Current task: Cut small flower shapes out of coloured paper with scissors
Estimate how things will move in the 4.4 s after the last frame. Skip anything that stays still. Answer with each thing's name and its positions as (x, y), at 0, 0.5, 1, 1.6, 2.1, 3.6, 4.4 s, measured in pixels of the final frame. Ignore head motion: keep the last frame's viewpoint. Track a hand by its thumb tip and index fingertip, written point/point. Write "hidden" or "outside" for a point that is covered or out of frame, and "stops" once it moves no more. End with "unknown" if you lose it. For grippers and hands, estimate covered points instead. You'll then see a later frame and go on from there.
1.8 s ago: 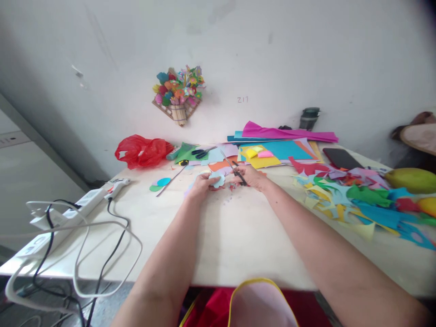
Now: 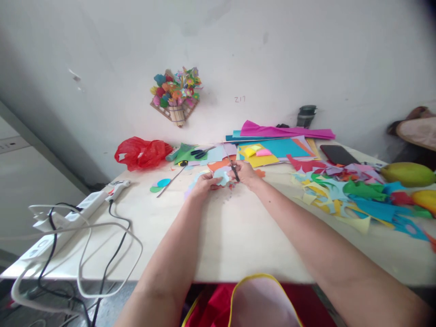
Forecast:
black-handled scissors: (234, 168) (233, 170) (231, 176) stops
left hand: (223, 178)/(220, 179) (222, 175)/(218, 176) (218, 171)/(212, 175) stops
right hand: (224, 174)/(229, 166) (221, 176)/(227, 171) (220, 179)/(226, 180) (221, 182)/(227, 181) stops

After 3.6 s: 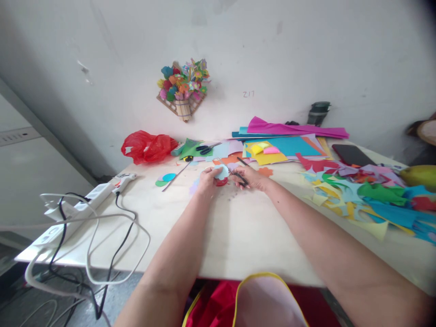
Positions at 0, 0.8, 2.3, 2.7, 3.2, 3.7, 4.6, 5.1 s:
black-handled scissors: (237, 174) (238, 174) (243, 167) (242, 166) (243, 166) (242, 171) stops
light blue paper flower: (221, 172) (221, 172) (230, 173) (229, 171) (223, 167) stops
left hand: (225, 167)/(215, 172) (224, 167)/(217, 169) (235, 179)/(229, 171) (219, 157)/(224, 169) (228, 169)/(224, 168) stops
right hand: (226, 181)/(232, 179) (226, 181)/(233, 180) (233, 173)/(235, 164) (231, 171)/(236, 163) (232, 171)/(237, 167) (231, 177)/(237, 177) (231, 181)/(236, 178) (230, 181)/(236, 179)

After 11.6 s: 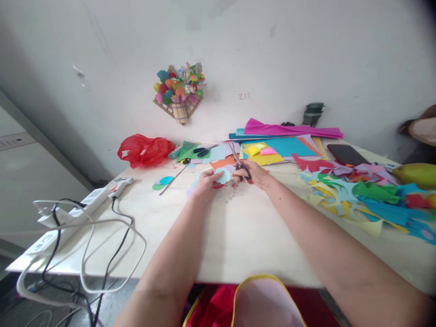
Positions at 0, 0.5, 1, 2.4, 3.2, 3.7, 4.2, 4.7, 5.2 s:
light blue paper flower: (224, 174) (226, 174) (223, 171) (225, 172) (224, 173) (224, 172) (226, 173) (221, 169) (217, 168)
left hand: (226, 172)/(220, 175) (218, 161)/(221, 173) (223, 172)/(218, 172) (231, 178)/(227, 178) (231, 179)/(227, 183) (227, 174)/(223, 174) unknown
right hand: (232, 173)/(234, 167) (229, 173)/(233, 166) (229, 172)/(233, 165) (228, 171)/(233, 164) (228, 171)/(232, 164) (229, 172)/(232, 164) (229, 173)/(233, 166) (228, 169)/(233, 168) (229, 179)/(236, 180)

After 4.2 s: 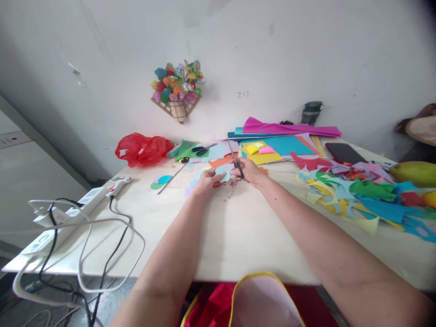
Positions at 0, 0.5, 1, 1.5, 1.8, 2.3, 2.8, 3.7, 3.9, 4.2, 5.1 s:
black-handled scissors: (239, 165) (238, 166) (237, 172) (237, 174) (237, 174) (237, 175) (237, 175) (237, 174) (237, 174) (237, 173) (238, 166)
light blue paper flower: (225, 172) (219, 168) (216, 167) (216, 167) (215, 167) (216, 166) (216, 166) (215, 167) (215, 167) (216, 168) (220, 169)
right hand: (227, 172)/(231, 164) (226, 168)/(231, 166) (228, 178)/(234, 179) (228, 179)/(233, 180) (227, 181)/(233, 180) (227, 181)/(232, 180) (226, 181)/(232, 179) (228, 183)/(231, 180) (228, 183)/(230, 179) (227, 179)/(231, 177) (226, 173)/(230, 164)

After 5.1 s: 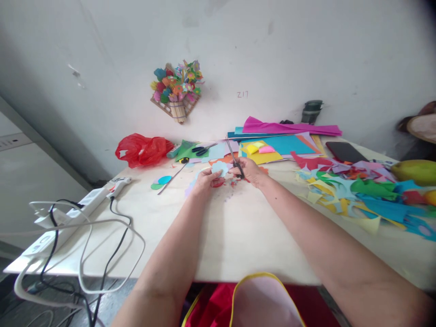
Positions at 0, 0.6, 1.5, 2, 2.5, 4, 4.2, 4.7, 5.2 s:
right hand: (226, 173)/(230, 164) (224, 173)/(230, 165) (227, 172)/(231, 164) (227, 174)/(230, 164) (226, 170)/(231, 163) (228, 181)/(234, 180) stops

